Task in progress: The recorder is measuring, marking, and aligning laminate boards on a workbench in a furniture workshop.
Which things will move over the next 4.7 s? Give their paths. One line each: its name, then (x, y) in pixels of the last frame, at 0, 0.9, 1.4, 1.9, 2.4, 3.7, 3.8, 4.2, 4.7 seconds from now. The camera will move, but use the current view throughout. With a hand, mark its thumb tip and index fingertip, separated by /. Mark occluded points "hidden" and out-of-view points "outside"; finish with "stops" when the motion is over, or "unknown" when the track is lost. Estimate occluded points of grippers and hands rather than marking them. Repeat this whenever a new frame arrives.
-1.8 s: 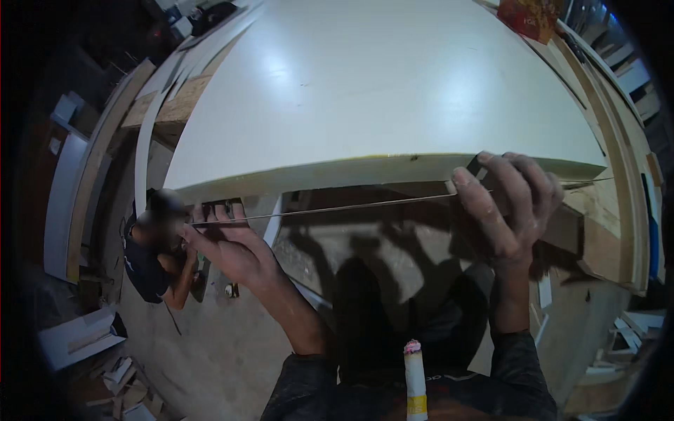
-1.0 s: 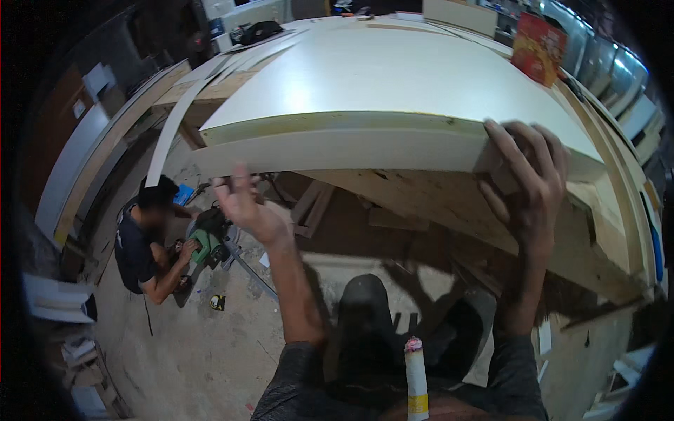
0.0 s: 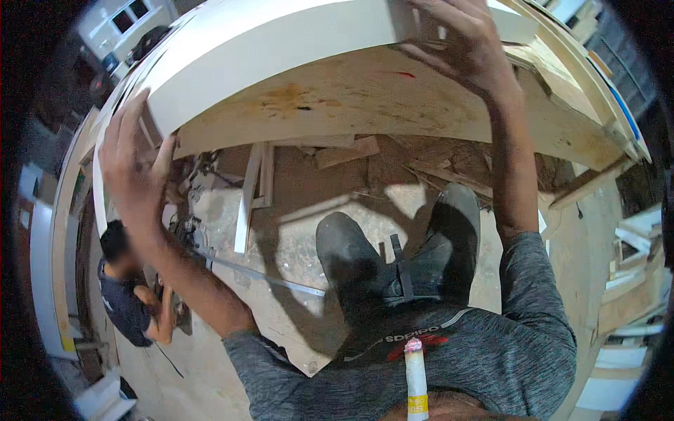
white laminate edge strip: (290, 40) (277, 52) (255, 124) (202, 139) (209, 125) (184, 145) (185, 145) (188, 140) (191, 143)
left hand: (147, 146)/(128, 98) (135, 159)/(120, 122) (121, 203)/(100, 182) (131, 203)/(97, 184) (135, 195)/(103, 180) (121, 210)/(93, 196) (121, 210)/(94, 197) (120, 210)/(94, 197) (117, 215)/(93, 195)
right hand: (399, 41)/outside (408, 28)/(408, 6) (376, 82)/(364, 65) (426, 92)/(409, 46) (420, 76)/(406, 35) (415, 89)/(400, 46) (415, 88)/(402, 47) stops

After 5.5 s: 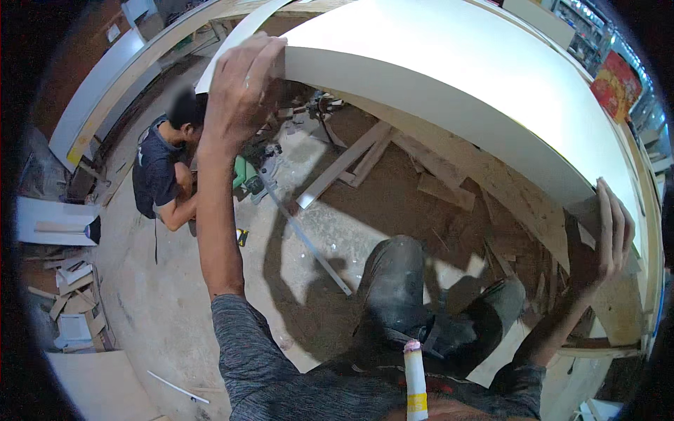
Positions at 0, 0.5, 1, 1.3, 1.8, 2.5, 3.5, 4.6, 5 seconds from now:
white laminate edge strip: (448, 103) (458, 112) (438, 97) (436, 97) (437, 93) (456, 109) (501, 131) (547, 160) (507, 156)
left hand: (268, 78)/(287, 38) (289, 80)/(307, 40) (268, 76)/(276, 40) (264, 78)/(278, 42) (267, 81)/(277, 40) (308, 83)/(324, 42) (358, 93)/(398, 50) (436, 117)/(487, 91) (425, 100)/(462, 74)
right hand: (585, 211)/(600, 183) (580, 209)/(598, 180) (583, 208)/(600, 179) (584, 209)/(601, 180) (585, 207)/(602, 179) (578, 205)/(595, 176) (571, 204)/(590, 177) (590, 219)/(611, 204) (579, 212)/(604, 196)

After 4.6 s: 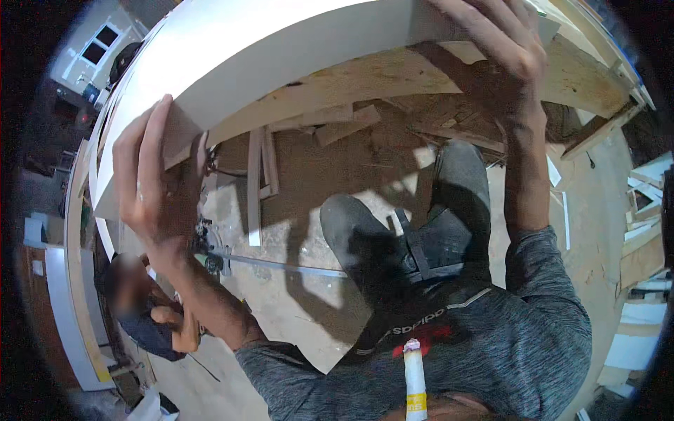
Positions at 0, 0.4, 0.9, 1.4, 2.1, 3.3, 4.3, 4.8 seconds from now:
white laminate edge strip: (284, 55) (253, 100) (284, 56) (360, 26) (395, 30) (417, 33) (402, 19) (397, 21)
left hand: (191, 140)/(171, 95) (173, 141)/(150, 112) (180, 145)/(159, 100) (273, 81)/(278, 25) (275, 94)/(267, 23) (445, 58)/outside (487, 49)/outside (495, 48)/outside
right hand: (431, 36)/outside (418, 42)/outside (411, 31)/outside (433, 18)/outside (509, 47)/(525, 15) (503, 51)/(516, 15) (515, 55)/(533, 5) (513, 60)/(520, 18)

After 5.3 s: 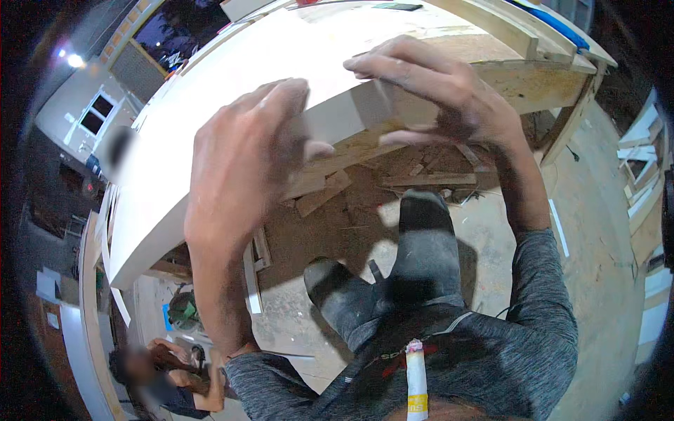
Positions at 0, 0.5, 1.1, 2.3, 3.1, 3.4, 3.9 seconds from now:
white laminate edge strip: (237, 174) (240, 149) (207, 169) (174, 200) (183, 210) (224, 171) (197, 202)
left hand: (322, 141)/(310, 90) (151, 278)/(147, 276) (165, 240)/(159, 222) (122, 281)/(117, 275) (126, 272)/(115, 267) (137, 282)/(132, 274) (118, 274)/(105, 275)
right hand: (385, 127)/(352, 76) (337, 113)/(317, 71) (149, 241)/(152, 214) (150, 243)/(146, 221) (135, 270)/(132, 254) (137, 264)/(139, 258) (362, 110)/(436, 59)

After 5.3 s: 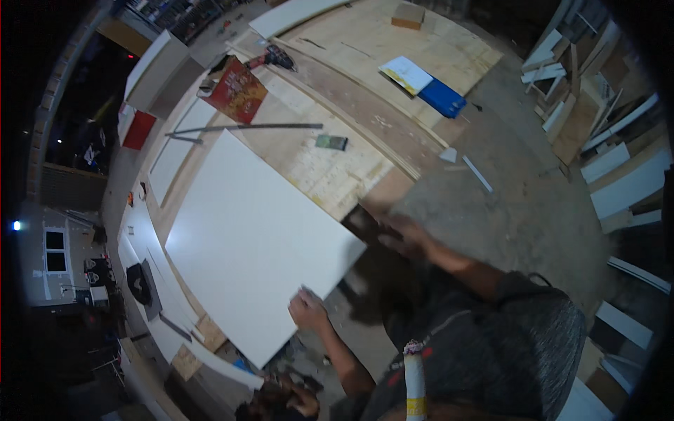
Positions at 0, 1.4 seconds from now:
left hand: (298, 299)/(301, 300) (360, 306)/(360, 305)
right hand: (378, 245)/(374, 222) (420, 111)/(427, 83)

